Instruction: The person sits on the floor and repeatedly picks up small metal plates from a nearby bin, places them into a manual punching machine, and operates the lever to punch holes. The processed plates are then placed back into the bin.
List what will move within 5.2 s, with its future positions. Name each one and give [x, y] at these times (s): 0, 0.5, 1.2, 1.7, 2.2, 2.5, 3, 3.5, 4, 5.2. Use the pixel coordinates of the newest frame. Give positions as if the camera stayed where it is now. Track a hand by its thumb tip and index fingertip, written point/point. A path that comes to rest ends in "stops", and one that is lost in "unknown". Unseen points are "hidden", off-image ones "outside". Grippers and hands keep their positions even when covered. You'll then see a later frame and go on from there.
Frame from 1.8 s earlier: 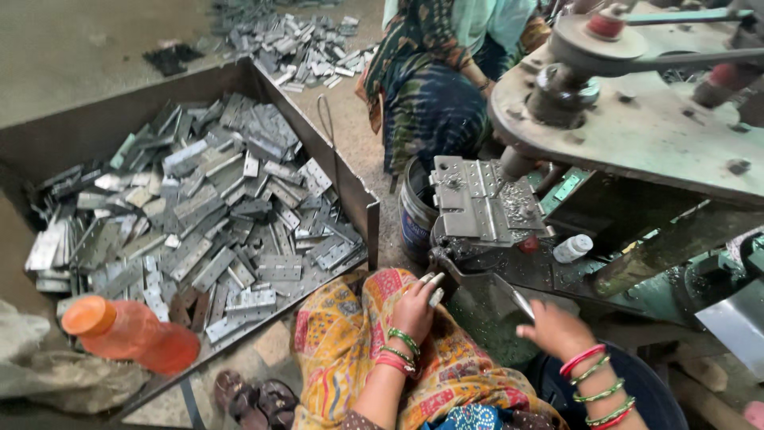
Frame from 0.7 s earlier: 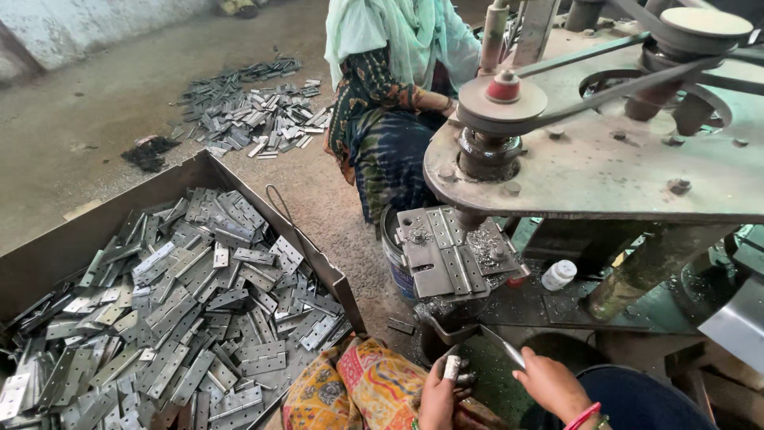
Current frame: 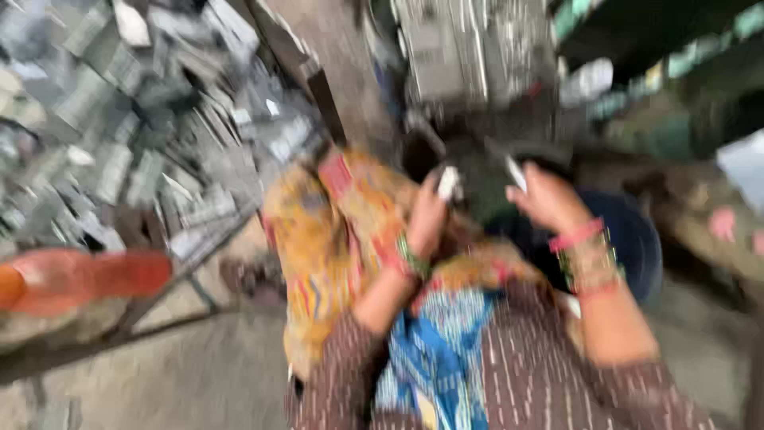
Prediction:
metal machine lever: [513, 171] [510, 190] [508, 197] [510, 197] [510, 196] [509, 197] [516, 201] [516, 201] [519, 203] [504, 184]
left hand: [450, 194]/[454, 181] [448, 200]/[453, 183] [448, 207]/[453, 186] [451, 204]/[457, 187] [445, 210]/[453, 185] [452, 208]/[460, 194] [474, 213]/[479, 203] [480, 206]/[485, 202] [471, 197]/[475, 195] [503, 191]/[495, 156]
right hand: [512, 219]/[526, 214] [504, 213]/[517, 208] [503, 216]/[512, 212] [507, 217]/[516, 207] [510, 217]/[522, 206] [509, 218]/[521, 205] [506, 217]/[521, 196] [502, 214]/[518, 199] [504, 214]/[519, 201] [504, 206]/[517, 192]

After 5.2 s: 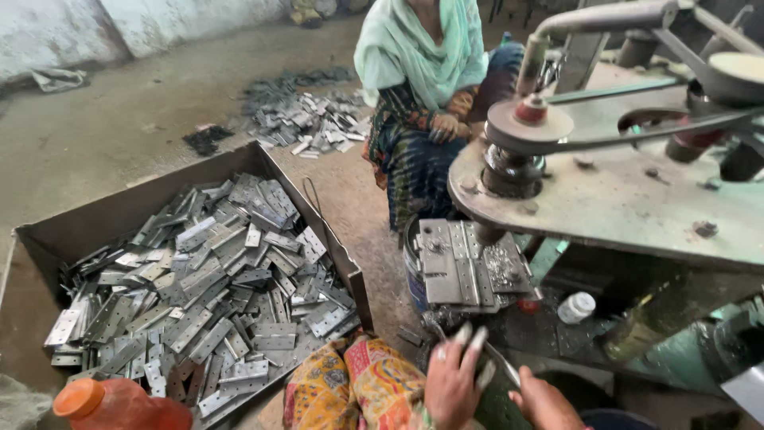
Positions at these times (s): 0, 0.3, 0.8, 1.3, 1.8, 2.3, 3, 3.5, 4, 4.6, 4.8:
metal machine lever: [507, 368] [510, 383] [510, 379] [501, 395] [510, 392] [506, 389] [516, 400] [506, 390] stops
steel hinge plate: [463, 240] [463, 240] [463, 240] [461, 237] [460, 226] [463, 224] [464, 232] hidden hidden hidden hidden
steel hinge plate: [473, 281] [468, 284] [469, 276] [467, 274] [468, 260] [472, 261] [473, 269] [464, 253] [467, 255] [466, 247] [467, 244]
left hand: [488, 368]/[478, 334] [485, 306]/[468, 289] [469, 299]/[464, 290] [471, 299]/[464, 287] [470, 288]/[465, 282] [476, 293]/[470, 282] [475, 295]/[467, 277] [470, 285]/[463, 277] [468, 284]/[464, 276] [466, 277]/[464, 270] [467, 276]/[464, 274]
right hand: [511, 393]/[524, 379] [509, 405]/[525, 394] [514, 401]/[528, 390] [499, 411]/[510, 403] [504, 408]/[517, 403] [502, 408]/[524, 394] [506, 410]/[522, 389] [504, 407]/[518, 394] [505, 401]/[522, 389] [509, 407]/[525, 402] [505, 403]/[521, 401]

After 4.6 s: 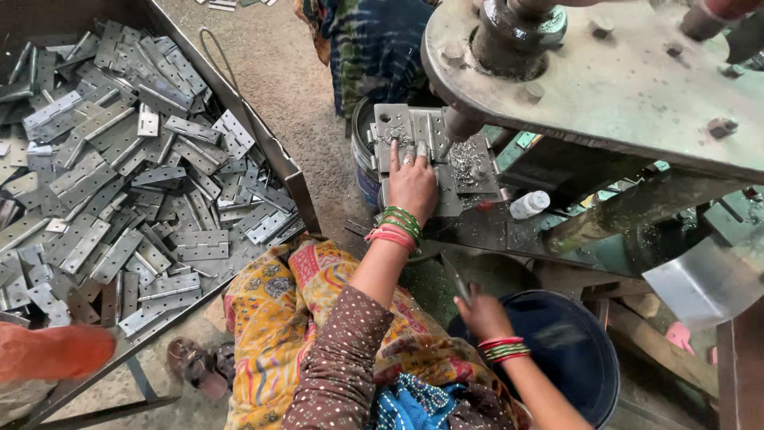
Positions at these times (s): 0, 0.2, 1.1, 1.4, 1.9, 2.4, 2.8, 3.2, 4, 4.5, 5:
metal machine lever: [460, 285] [461, 282] [461, 263] [470, 265] [462, 268] [459, 263] [454, 278] [465, 270] [452, 279] [456, 277] [464, 279]
steel hinge plate: [431, 136] [431, 132] [432, 148] [445, 200] [410, 169] [434, 170] [433, 167] [436, 166] [436, 165] [432, 149] [435, 157]
left hand: [429, 172]/[426, 164] [430, 171]/[426, 169] [437, 190]/[429, 189] [444, 224]/[442, 208] [435, 187]/[431, 170] [437, 202]/[430, 185] [434, 201]/[429, 189] [438, 201]/[431, 188] [436, 200]/[431, 189] [433, 181]/[427, 170] [431, 200]/[430, 185]
right hand: [458, 298]/[472, 292] [455, 294]/[468, 290] [472, 275]/[486, 266] [477, 265]/[489, 257] [474, 269]/[483, 262] [470, 271]/[480, 266] [449, 285]/[465, 281] [459, 289]/[476, 286] [448, 288]/[461, 284] [451, 288]/[467, 288] [458, 293]/[477, 291]

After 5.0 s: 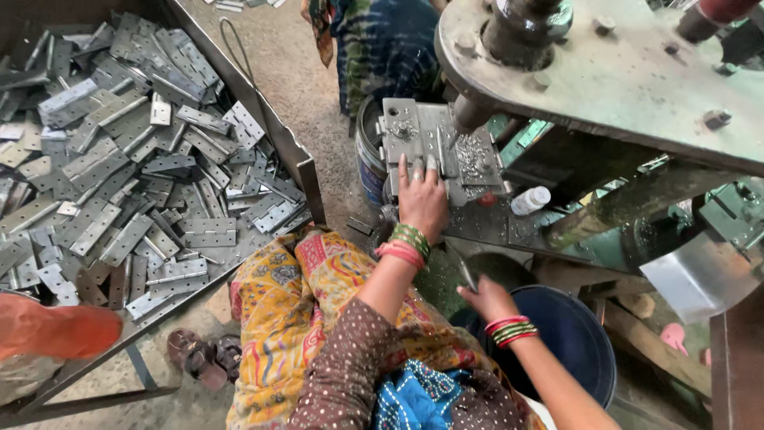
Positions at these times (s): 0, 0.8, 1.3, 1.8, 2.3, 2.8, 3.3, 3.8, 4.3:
metal machine lever: [464, 272] [461, 270] [468, 268] [456, 272] [460, 252] [464, 248] [463, 245] [466, 246] [465, 258]
steel hinge plate: [439, 150] [436, 130] [435, 126] [438, 119] [434, 113] stops
left hand: [436, 190]/[435, 176] [438, 170]/[434, 162] [435, 171]/[431, 169] [439, 168]/[438, 168] [251, 198]/[229, 183] [241, 195]/[237, 186] [238, 199]/[240, 197] [240, 200]/[241, 196] [231, 193]/[219, 188]
right hand: [459, 286]/[477, 284] [453, 279]/[468, 279] [459, 287]/[477, 287] [450, 286]/[464, 279] [455, 273]/[468, 277] [461, 269]/[472, 273] [458, 265]/[474, 265] [461, 264]/[476, 266] [460, 276]/[475, 274]

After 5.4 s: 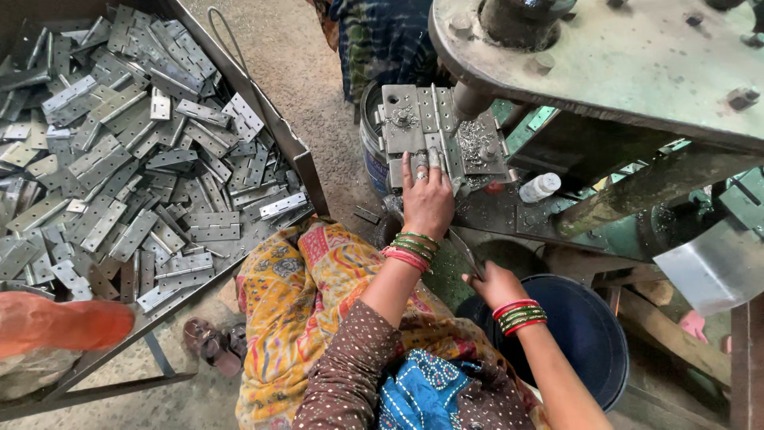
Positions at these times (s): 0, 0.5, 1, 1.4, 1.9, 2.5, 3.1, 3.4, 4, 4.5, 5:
metal machine lever: [469, 259] [466, 267] [466, 261] [458, 272] [467, 268] [470, 267] [471, 262] [470, 262] [472, 261] [468, 269] [473, 261]
steel hinge plate: [436, 110] [436, 115] [431, 96] [432, 100] [434, 90] hidden hidden hidden hidden hidden hidden
steel hinge plate: [443, 155] [443, 159] [438, 141] [440, 143] [439, 130] [436, 118] [441, 154] [456, 188] [427, 163] [443, 155] [444, 144]
left hand: [442, 184]/[435, 170] [442, 180]/[434, 170] [442, 170]/[437, 160] [440, 171]/[434, 162] [439, 157]/[434, 150] [435, 155]/[432, 152] [444, 194]/[440, 182] [452, 200]/[451, 192] [428, 184]/[414, 160] [442, 179]/[436, 158] [445, 176]/[438, 161]
right hand: [465, 278]/[486, 280] [464, 283]/[485, 285] [462, 279]/[478, 276] [455, 280]/[468, 280] [461, 282]/[475, 282] [466, 283]/[484, 286] [467, 280]/[486, 276] [463, 274]/[480, 266] [463, 278]/[483, 276] [462, 281]/[477, 280] [471, 281]/[489, 278]

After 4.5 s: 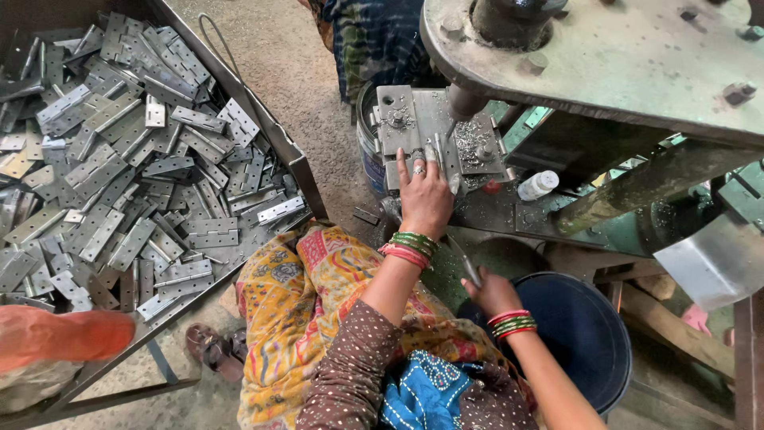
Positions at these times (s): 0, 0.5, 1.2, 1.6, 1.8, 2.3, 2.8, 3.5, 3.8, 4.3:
metal machine lever: [469, 269] [474, 261] [473, 269] [470, 268] [471, 267] [479, 254] [472, 244] [474, 243] [471, 241] [470, 255]
steel hinge plate: [439, 155] [441, 144] [437, 132] [433, 131] [435, 118] [434, 107] stops
steel hinge plate: hidden hidden hidden hidden hidden hidden hidden [254, 201] [255, 200] [356, 138]
left hand: [439, 180]/[432, 159] [442, 176]/[434, 162] [437, 164]/[429, 151] [433, 173]/[428, 162] [439, 162]/[434, 155] [356, 174]/[349, 158] [269, 203]/[270, 187] [265, 203]/[266, 198] [268, 205]/[270, 200] [362, 161]/[363, 139]
right hand: [463, 281]/[478, 280] [472, 281]/[491, 278] [467, 285]/[487, 288] [465, 282]/[481, 280] [468, 282]/[482, 282] [470, 271]/[491, 271] [468, 265]/[481, 269] [468, 264]/[483, 270] [465, 263]/[479, 268] [463, 275]/[481, 274]

